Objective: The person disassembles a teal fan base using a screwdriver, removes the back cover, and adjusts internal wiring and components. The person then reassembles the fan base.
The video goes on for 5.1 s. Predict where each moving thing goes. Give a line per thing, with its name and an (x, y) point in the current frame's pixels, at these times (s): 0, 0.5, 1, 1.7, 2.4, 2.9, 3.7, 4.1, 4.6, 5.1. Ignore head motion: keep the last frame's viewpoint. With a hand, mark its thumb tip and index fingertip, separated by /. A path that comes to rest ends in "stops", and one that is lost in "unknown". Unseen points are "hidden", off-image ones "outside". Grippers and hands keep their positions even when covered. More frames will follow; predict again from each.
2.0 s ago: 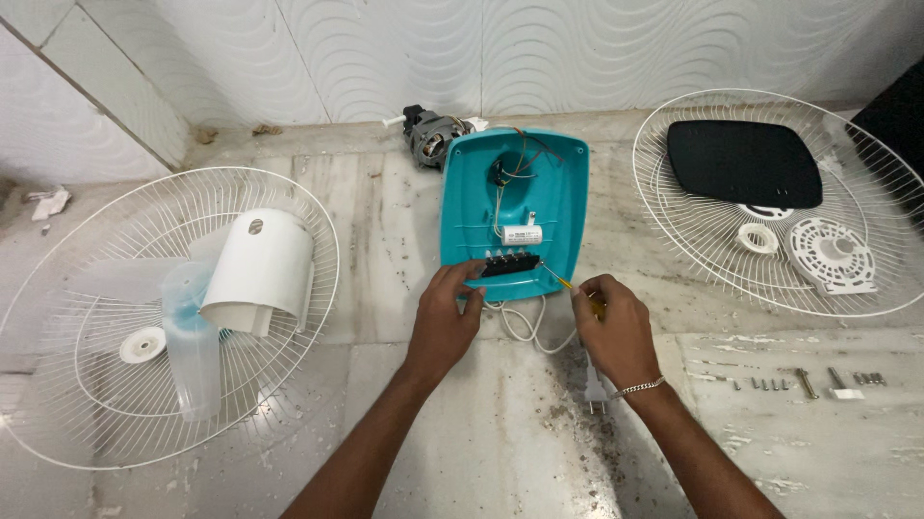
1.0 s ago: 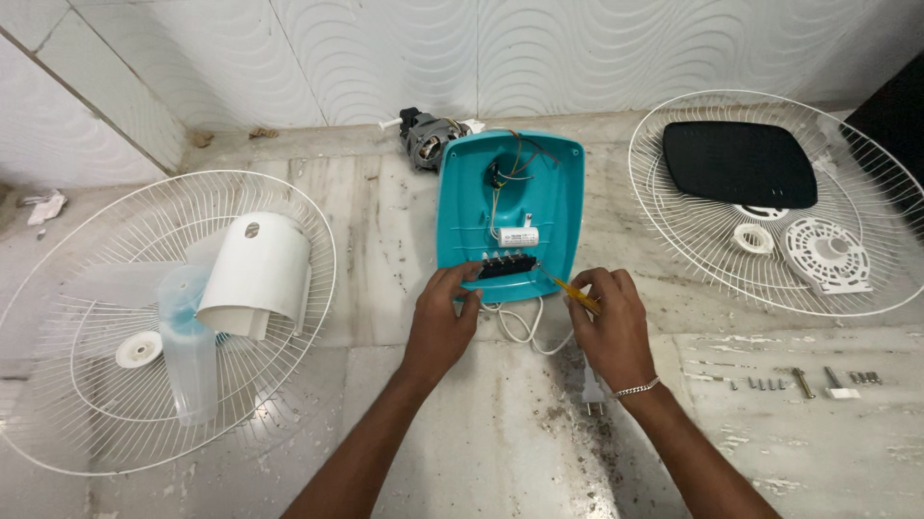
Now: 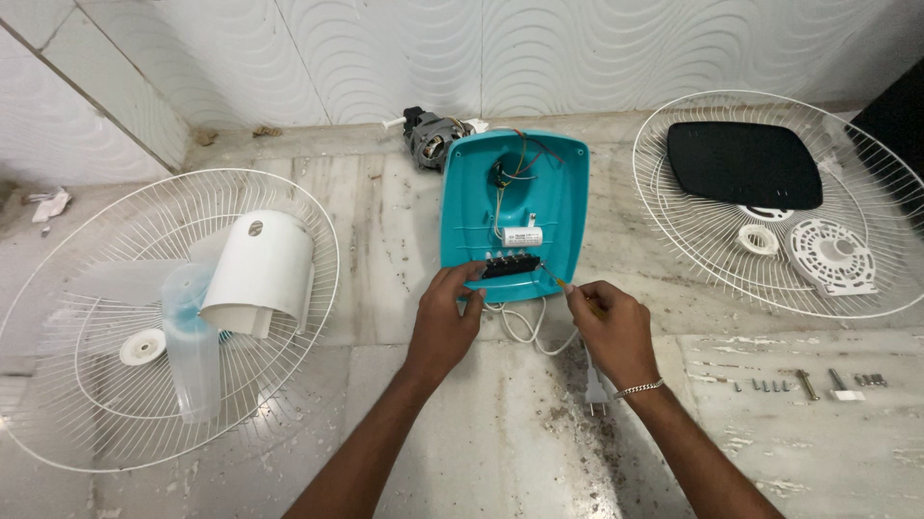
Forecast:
yellow screwdriver: (570, 290) (574, 292) (574, 291) (575, 293) (568, 291) (576, 291) (614, 268) (654, 271) (628, 290) (631, 299)
right hand: (569, 291)/(575, 299) (571, 300)/(579, 286) (568, 293)/(579, 295) (565, 294)/(575, 296) (575, 294)/(568, 314) (572, 294)/(579, 289) (608, 275)/(620, 263) (640, 291)/(658, 292) (627, 298)/(650, 288) (550, 287)/(557, 282)

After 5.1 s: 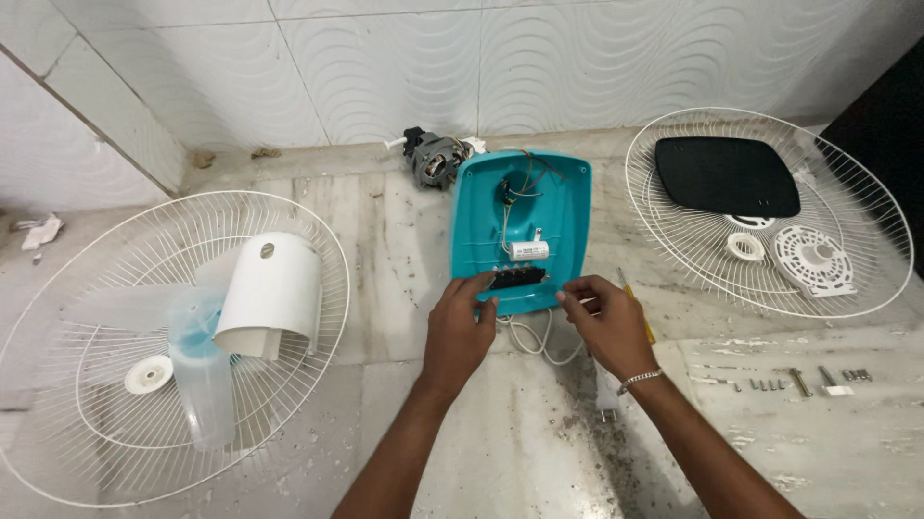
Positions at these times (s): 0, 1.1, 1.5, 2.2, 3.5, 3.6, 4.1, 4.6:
small metal screw: (547, 277) (545, 275) (581, 292) (654, 328) hidden hidden hidden hidden
left hand: (493, 301)/(490, 273) (493, 298)/(490, 273) (494, 298)/(491, 272) (492, 302)/(489, 273) (502, 315)/(492, 273) stops
right hand: (562, 296)/(568, 291) (545, 281)/(552, 278) (548, 294)/(555, 282) (661, 324)/(662, 319) (754, 374)/(753, 368) (759, 389)/(754, 376) (731, 387)/(738, 382) (728, 387)/(737, 385)

